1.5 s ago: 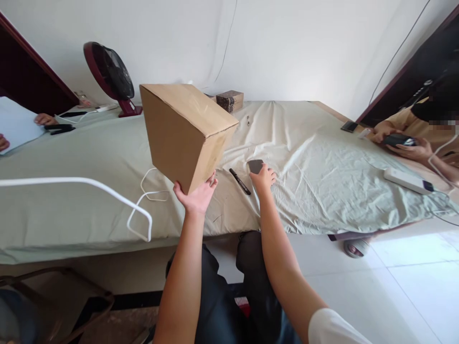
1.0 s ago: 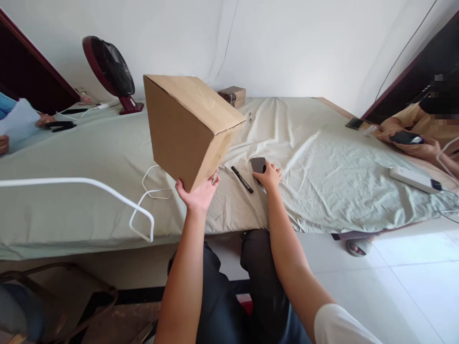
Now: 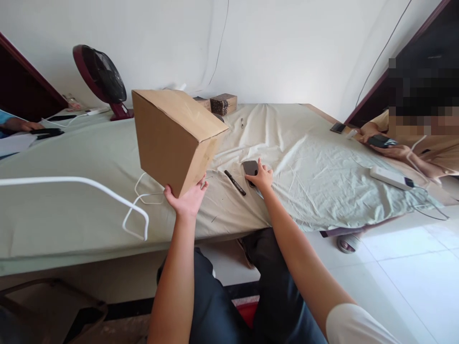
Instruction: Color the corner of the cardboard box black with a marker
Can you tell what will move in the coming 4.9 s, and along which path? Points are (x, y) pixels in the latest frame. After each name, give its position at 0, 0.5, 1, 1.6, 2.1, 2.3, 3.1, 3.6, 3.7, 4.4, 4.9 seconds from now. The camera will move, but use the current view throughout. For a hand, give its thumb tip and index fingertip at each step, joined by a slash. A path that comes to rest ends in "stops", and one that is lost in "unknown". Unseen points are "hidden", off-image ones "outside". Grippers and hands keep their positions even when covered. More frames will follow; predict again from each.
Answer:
cardboard box with a blackened corner: (177, 140) (179, 141) (177, 144) (193, 148) (206, 165) (212, 169) (222, 178) stops
left hand: (165, 183)/(189, 171) (166, 182)/(188, 171) (164, 183)/(186, 172) (179, 181)/(189, 171) (188, 189)/(190, 179) (191, 193)/(190, 182) (200, 190)/(192, 174) (197, 188)/(196, 175) (197, 188)/(196, 175) (202, 194)/(201, 175) (194, 189)/(191, 171)
right hand: (247, 176)/(260, 159) (246, 176)/(260, 159) (246, 176)/(260, 160) (256, 149)/(251, 144) (242, 176)/(240, 142) (241, 176)/(243, 142) (250, 155)/(241, 158) (250, 160)/(246, 163) stops

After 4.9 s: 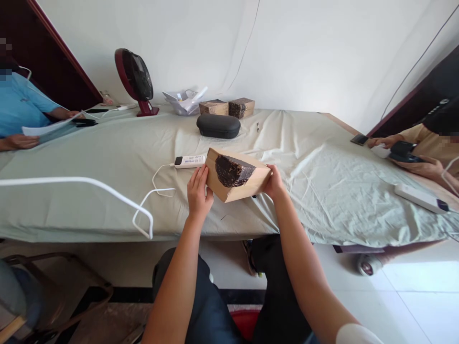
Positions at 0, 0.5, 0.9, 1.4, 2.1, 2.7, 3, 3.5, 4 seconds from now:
cardboard box with a blackened corner: (237, 175) (235, 180) (237, 173) (237, 172) (237, 177) (237, 176) (237, 171) (229, 167) (217, 167)
left hand: (209, 185)/(208, 167) (218, 195)/(220, 173) (218, 197)/(221, 175) (221, 196)/(222, 175) (225, 196)/(228, 175) (223, 196)/(227, 176) (215, 195)/(213, 171) (203, 185)/(198, 170) (178, 178)/(188, 171)
right hand: (266, 165)/(260, 169) (264, 165)/(260, 170) (268, 164)/(262, 168) (269, 164)/(263, 168) (268, 164)/(263, 169) (269, 165)/(264, 168) (273, 157)/(263, 162) (252, 182)/(248, 152) (247, 192)/(247, 155)

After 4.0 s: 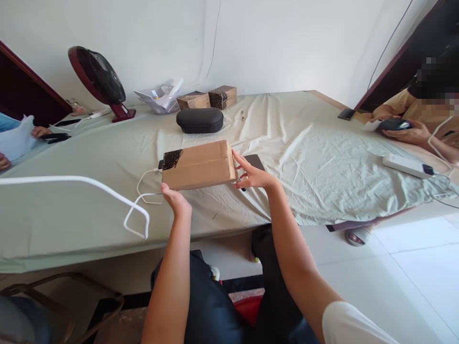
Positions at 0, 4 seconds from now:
cardboard box with a blackened corner: (199, 166) (215, 181)
right hand: (233, 188)/(229, 148) (236, 164)/(240, 144)

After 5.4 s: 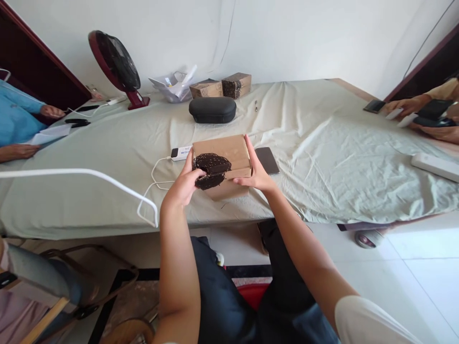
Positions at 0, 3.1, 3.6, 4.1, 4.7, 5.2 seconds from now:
cardboard box with a blackened corner: (222, 166) hidden hidden (231, 175) (211, 153) (206, 169)
black marker: hidden (264, 173) (270, 189) (276, 162) (231, 167) (218, 192)
right hand: (235, 184)/(243, 133) (258, 171)/(249, 162) (244, 179)/(246, 178) (264, 155)/(264, 146) (210, 181)/(225, 151) (202, 207)/(202, 179)

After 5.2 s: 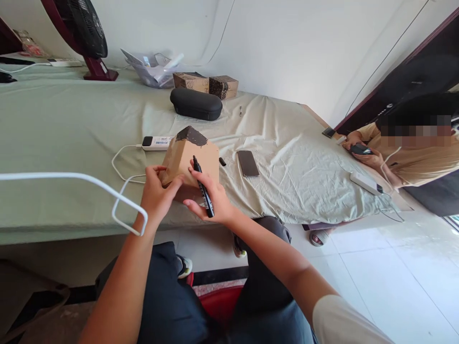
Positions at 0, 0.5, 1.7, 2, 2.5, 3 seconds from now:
cardboard box with a blackened corner: (191, 162) (185, 170) (146, 149) (145, 147) (142, 143) (141, 142)
black marker: (203, 187) (249, 152) (228, 169) (228, 168) stops
left hand: (182, 176)/(165, 170) (160, 203)/(153, 168) (153, 193)/(122, 158) (152, 194)/(126, 158) (148, 196)/(116, 161) (148, 197)/(117, 162)
right hand: (184, 203)/(187, 172) (233, 164)/(240, 146) (228, 177)/(227, 174) (229, 176)/(229, 173) (224, 172)/(224, 167) (229, 174)/(228, 173)

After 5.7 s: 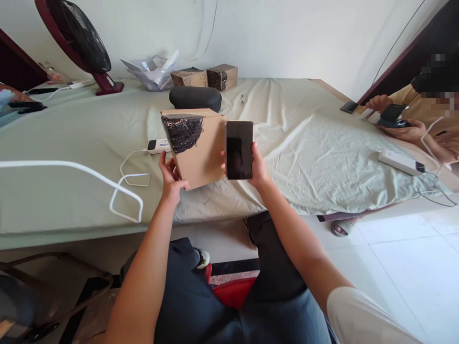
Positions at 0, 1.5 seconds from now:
black smartphone: (239, 150) (247, 157)
right hand: (252, 138)/(225, 148) (258, 163)/(256, 158)

